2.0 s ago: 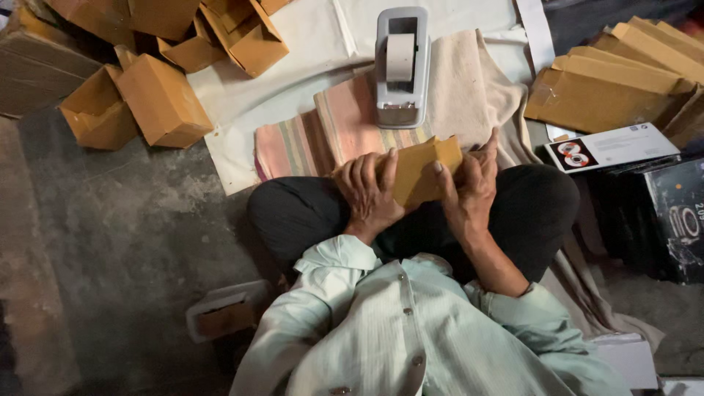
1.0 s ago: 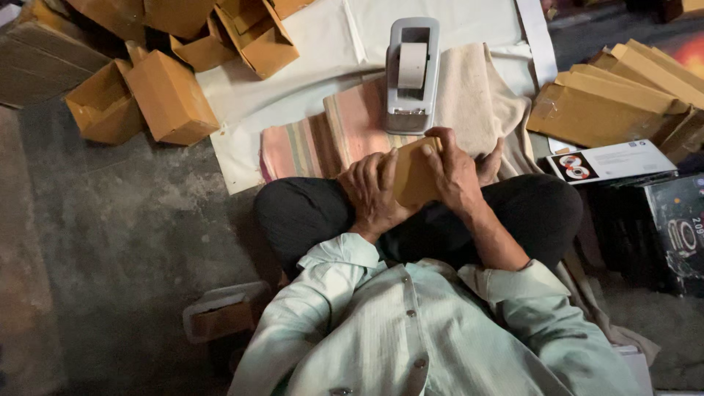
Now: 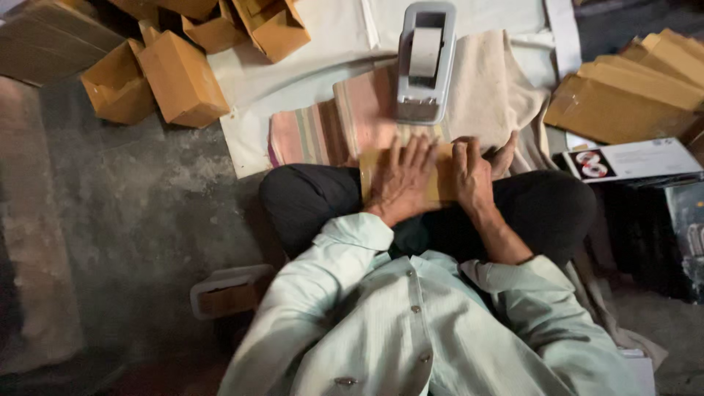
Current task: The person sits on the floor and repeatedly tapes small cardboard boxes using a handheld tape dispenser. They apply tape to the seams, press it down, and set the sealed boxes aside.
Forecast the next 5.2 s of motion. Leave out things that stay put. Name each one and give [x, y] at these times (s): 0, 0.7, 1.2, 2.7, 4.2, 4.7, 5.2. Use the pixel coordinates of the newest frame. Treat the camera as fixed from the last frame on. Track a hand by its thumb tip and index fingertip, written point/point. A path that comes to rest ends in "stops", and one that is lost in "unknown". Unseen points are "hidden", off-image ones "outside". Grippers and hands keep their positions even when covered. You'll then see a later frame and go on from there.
flat brown cardboard box: [418, 175] [412, 167] [420, 156] [407, 160] hidden hidden hidden
flat brown cardboard box: [618, 107] [618, 107] [618, 107] [618, 107] [618, 107] [598, 122] [609, 92]
left hand: [449, 205]/[435, 140] [405, 133]/[389, 146] [389, 138]/[368, 119] [381, 139]/[369, 139] [379, 171]/[376, 173] [394, 179]/[386, 184] [399, 176]/[388, 182]
right hand: [460, 151]/[460, 143] [452, 143]/[449, 144] [470, 128]/[459, 130] [441, 143]/[455, 135] [507, 117]/[505, 118] [578, 115]/[605, 84] [606, 93]/[609, 91]

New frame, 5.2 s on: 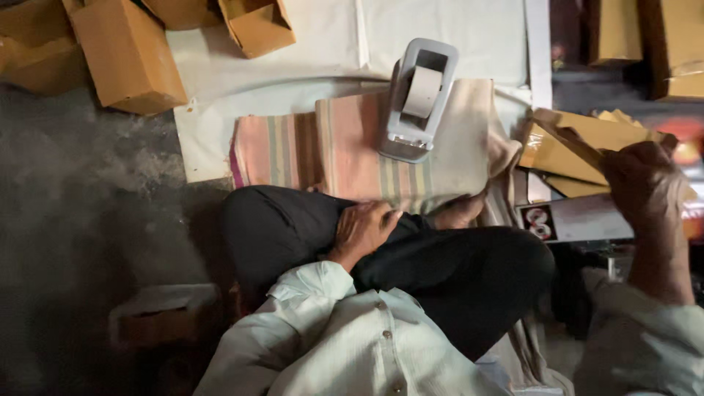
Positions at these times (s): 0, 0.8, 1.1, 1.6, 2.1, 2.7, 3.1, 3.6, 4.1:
flat brown cardboard box: [596, 154] [394, 218] [396, 231] [393, 241] [393, 246] [393, 252] [395, 220] [390, 220] [390, 212]
left hand: [402, 211]/[389, 213] [366, 180]/[370, 163] [370, 197]/[369, 179] [367, 193]/[366, 191] [377, 204]/[372, 196] [383, 211]/[374, 199] [375, 155]/[369, 144] [403, 133]/[399, 139] [389, 154]/[382, 161]
right hand: [608, 168]/[611, 166] [404, 201]/[428, 167] [406, 207]/[422, 186] [414, 200]/[415, 188] [407, 207]/[405, 198] [406, 212]/[408, 207] [420, 173]/[412, 172] [416, 172]/[410, 171] [418, 167]/[413, 173]

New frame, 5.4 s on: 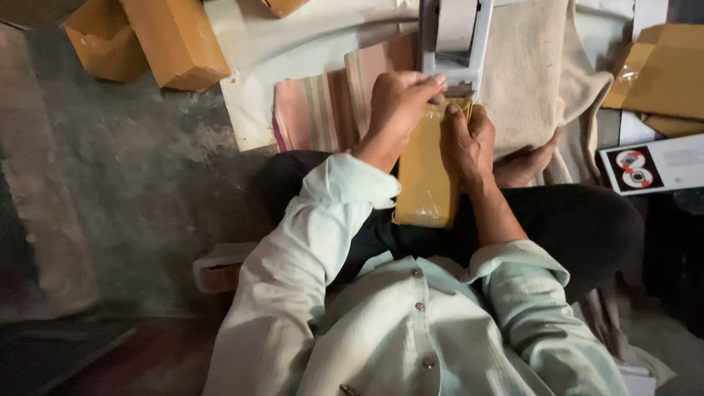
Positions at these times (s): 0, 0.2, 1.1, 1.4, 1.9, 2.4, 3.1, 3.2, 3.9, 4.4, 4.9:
flat brown cardboard box: [432, 164] [432, 167] [433, 168] [433, 168] [430, 169] [430, 172] [425, 173] [424, 175] [427, 191] stops
left hand: [443, 77]/[443, 87] [437, 113]/[438, 121] [428, 123]/[422, 125] [427, 124]/[421, 126] [412, 120]/[404, 112] [439, 124]/[425, 112] [424, 123]/[425, 112] [426, 122]/[426, 113] [430, 113]/[431, 117] [428, 122]/[435, 118] [429, 120]/[438, 118]
right hand: [455, 107]/[454, 119] [454, 110]/[454, 123] [455, 127]/[459, 119] [461, 116]/[459, 119] [446, 112]/[444, 115] [452, 116]/[444, 112] [445, 128]/[464, 110] [446, 125]/[461, 113] [472, 120]/[456, 122] [463, 126]/[456, 124] [465, 122]/[454, 123]

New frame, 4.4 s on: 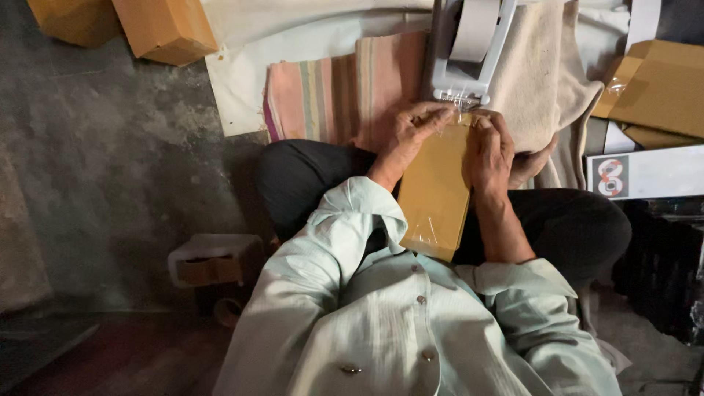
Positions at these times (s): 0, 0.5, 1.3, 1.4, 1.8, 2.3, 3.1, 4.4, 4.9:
flat brown cardboard box: [438, 187] [439, 184] [432, 197] [431, 196] [432, 206] [434, 205] [435, 190] [434, 181] [436, 183]
left hand: [446, 117]/[451, 113] [445, 115]/[454, 112] [447, 117]/[451, 113] [448, 112]/[448, 111] [451, 107]/[453, 110] [445, 111]/[445, 116] [454, 123]/[442, 127] [444, 129]/[439, 129] [458, 114]/[449, 115]
right hand: [482, 124]/[473, 121] [486, 120]/[473, 120] [470, 143]/[467, 133] [466, 147]/[464, 138] [465, 139]/[460, 141] [467, 137]/[461, 137] [477, 139]/[473, 122] [467, 123]/[484, 113] [466, 122]/[478, 114]

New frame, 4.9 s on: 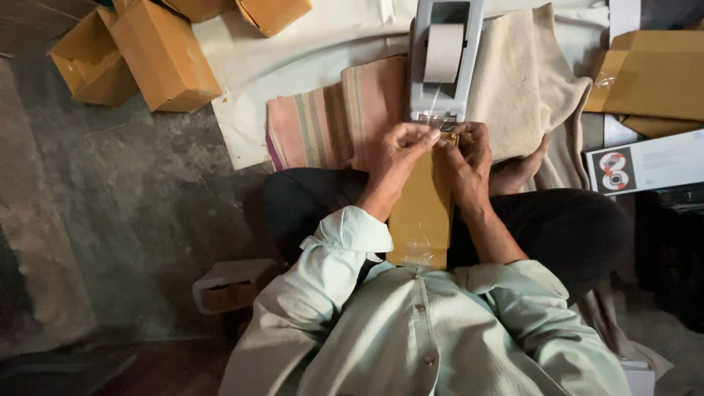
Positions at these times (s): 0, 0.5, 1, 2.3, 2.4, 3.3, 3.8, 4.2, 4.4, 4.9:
left hand: [434, 133]/[429, 135] [431, 136]/[422, 145] [244, 252]/[242, 245] [169, 220]/[164, 233] [168, 218]/[145, 215] [205, 193]/[197, 191] [202, 219]/[176, 199] [205, 188]/[170, 176] [314, 121]/[315, 118] [439, 100]/[436, 106]
right hand: [445, 139]/[456, 130] [451, 136]/[448, 135] [448, 137]/[451, 138] [441, 138]/[447, 138] [442, 138]/[447, 138] [443, 137]/[446, 138] [440, 136]/[448, 134] [448, 136]/[451, 130] [446, 134]/[460, 125] [446, 133]/[477, 101]

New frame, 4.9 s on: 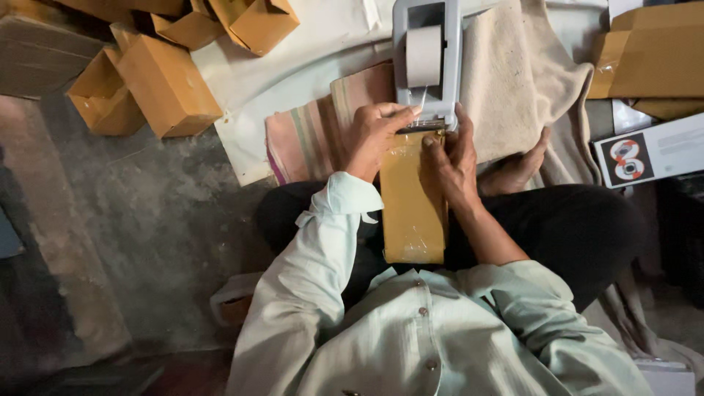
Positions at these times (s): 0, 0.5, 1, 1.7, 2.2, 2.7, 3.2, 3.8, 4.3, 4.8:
flat brown cardboard box: [414, 197] [414, 199] [421, 197] [420, 201] [421, 202] [426, 207] [424, 215] [426, 220] [428, 209] [429, 235]
left hand: [415, 108]/[417, 114] [414, 126]/[409, 133] [408, 144]/[409, 144] [419, 142]/[414, 145] [421, 143]/[411, 143] [423, 153]/[412, 145] [418, 139]/[428, 152] [429, 143]/[436, 148] [424, 149]/[432, 144] [424, 182]/[412, 135]
right hand: [432, 139]/[461, 104] [434, 137]/[460, 100] [444, 146]/[471, 109] [445, 145]/[467, 106] [434, 146]/[464, 111] [442, 150]/[447, 138] [424, 158]/[427, 159] [428, 166]/[429, 162] [428, 166]/[432, 159] [426, 199]/[434, 185]

